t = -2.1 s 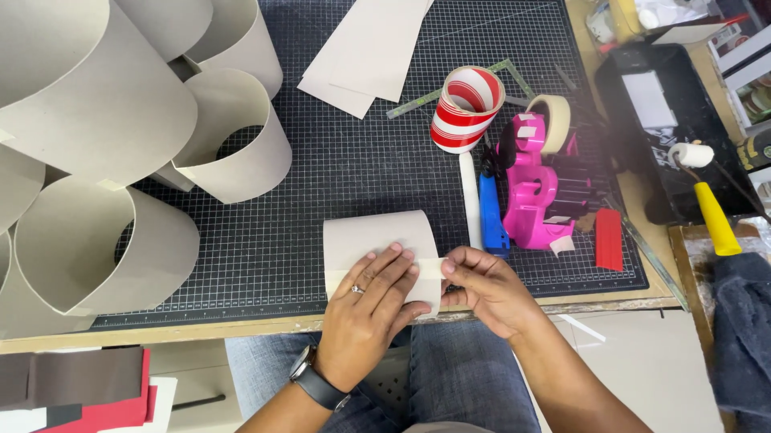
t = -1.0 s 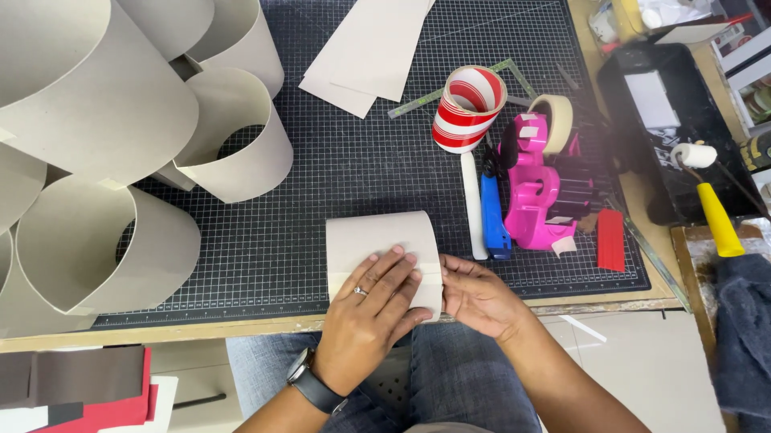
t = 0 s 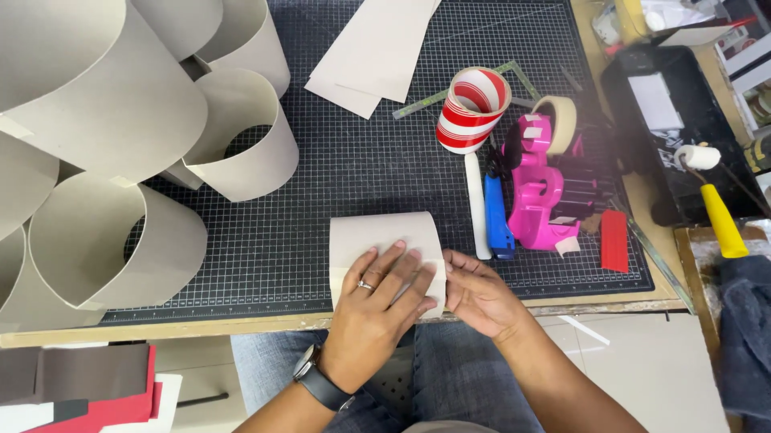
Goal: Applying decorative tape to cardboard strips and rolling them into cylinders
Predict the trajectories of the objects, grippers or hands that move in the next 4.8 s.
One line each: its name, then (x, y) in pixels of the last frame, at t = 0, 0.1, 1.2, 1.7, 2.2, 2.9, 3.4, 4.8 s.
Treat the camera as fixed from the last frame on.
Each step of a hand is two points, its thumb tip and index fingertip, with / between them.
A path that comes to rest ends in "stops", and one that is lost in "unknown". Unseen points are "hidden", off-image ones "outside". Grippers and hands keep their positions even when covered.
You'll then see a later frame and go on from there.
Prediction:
left hand: (434, 297)/(431, 268) (434, 299)/(432, 270) (438, 303)/(431, 274) (438, 303)/(431, 272) (437, 299)/(431, 271) (437, 299)/(431, 271) (436, 298)/(427, 265) (434, 304)/(415, 277)
right hand: (445, 269)/(428, 258) (446, 271)/(432, 258) (442, 275)/(423, 258) (443, 275)/(426, 261) (430, 254)/(416, 233) (452, 241)/(449, 252) (438, 260)/(429, 274) (461, 251)/(430, 264)

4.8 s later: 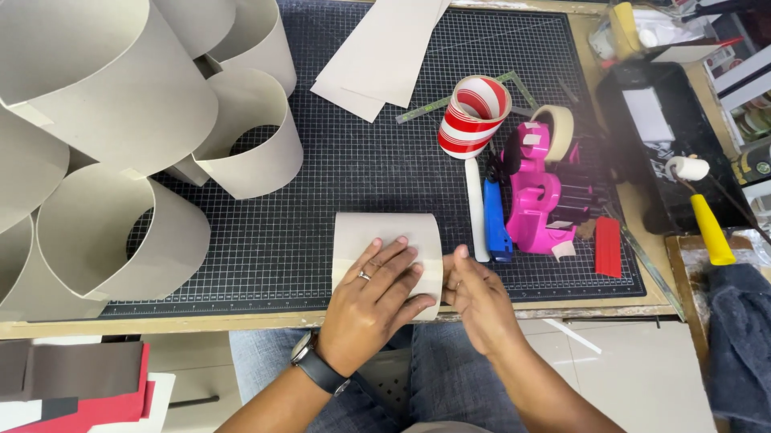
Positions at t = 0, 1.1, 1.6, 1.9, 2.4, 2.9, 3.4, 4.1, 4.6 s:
taped grey cardboard cylinder: (387, 261) (394, 249) (404, 206) (388, 156) outside (215, 5) (246, 19) stops
red and white striped tape roll: (473, 117) (473, 117) (473, 117) (473, 117) (473, 117) (473, 117) (473, 117) (473, 117) (424, 178)
long grey cardboard strip: (392, 41) (392, 41) (392, 41) (392, 41) (392, 41) (392, 41) (375, 24) (368, 213) (373, 214)
left hand: (437, 300)/(419, 274) (376, 299)/(363, 256) (314, 280)/(296, 248) (322, 275)/(301, 243) (327, 285)/(314, 251) (326, 286)/(318, 253) (328, 283)/(321, 252) (391, 349)/(372, 268) (392, 332)/(389, 289)
right hand: (463, 251)/(432, 265) (449, 224)/(448, 232) (483, 207)/(476, 198) (447, 151)/(435, 126) (244, 14)/(276, 8) outside (334, 103)/(357, 67) (427, 141)/(444, 109) (445, 187)/(446, 166)

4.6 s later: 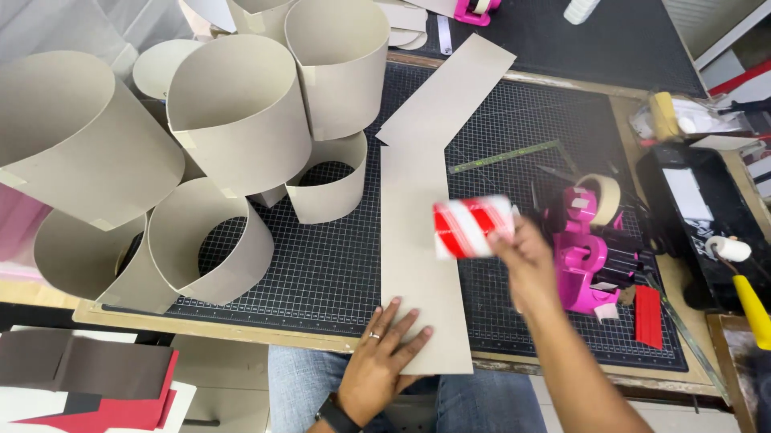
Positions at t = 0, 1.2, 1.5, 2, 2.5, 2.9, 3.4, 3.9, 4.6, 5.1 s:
red and white striped tape roll: (473, 227) (445, 310) (456, 323) (454, 327) (446, 317) (446, 320) (446, 317) (445, 316) (445, 292) (445, 273)
long grey cardboard strip: (422, 255) (425, 244) (427, 246) (424, 248) (422, 244) (422, 245) (423, 244) (422, 243) (426, 235) (426, 232)
left hand: (429, 373)/(432, 329) (431, 356)/(398, 293) (436, 372)/(404, 301) (440, 365)/(431, 357) (434, 354)/(424, 338) (448, 368)/(425, 337) (442, 355)/(422, 338) (437, 354)/(425, 341) (444, 316)/(407, 288) (433, 285)/(394, 241)
right hand: (493, 238)/(494, 219) (459, 369)/(460, 334) (469, 365)/(467, 356) (470, 362)/(465, 359) (460, 352)/(458, 330) (459, 357)/(457, 336) (456, 368)/(458, 334) (457, 350)/(457, 332) (456, 311)/(477, 291) (453, 302)/(488, 256)

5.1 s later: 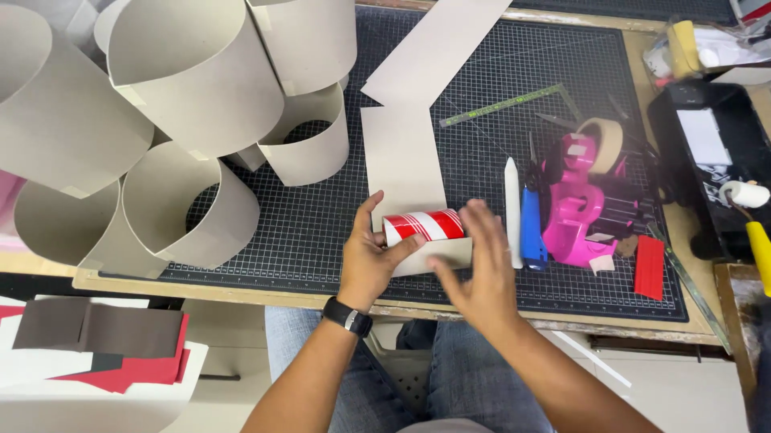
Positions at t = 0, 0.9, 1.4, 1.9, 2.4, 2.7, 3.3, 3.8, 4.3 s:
red and white striped tape roll: (423, 230) (401, 206) hidden hidden hidden hidden hidden hidden hidden
long grey cardboard strip: (405, 189) (403, 180) (405, 169) (407, 160) (406, 152) (406, 152) (421, 187) stops
left hand: (415, 243)/(377, 201) (394, 204)/(368, 159) (405, 206)/(405, 176) (400, 235)/(403, 182) (407, 227)/(401, 172) (406, 226)/(402, 171) (403, 272)/(412, 203) (400, 270)/(413, 203) (417, 269)/(411, 204)
right hand: (431, 259)/(465, 209) (415, 261)/(413, 192) (414, 249)/(413, 185) (421, 243)/(419, 174) (421, 231)/(416, 170) (420, 229)/(416, 168) (429, 269)/(428, 203) stops

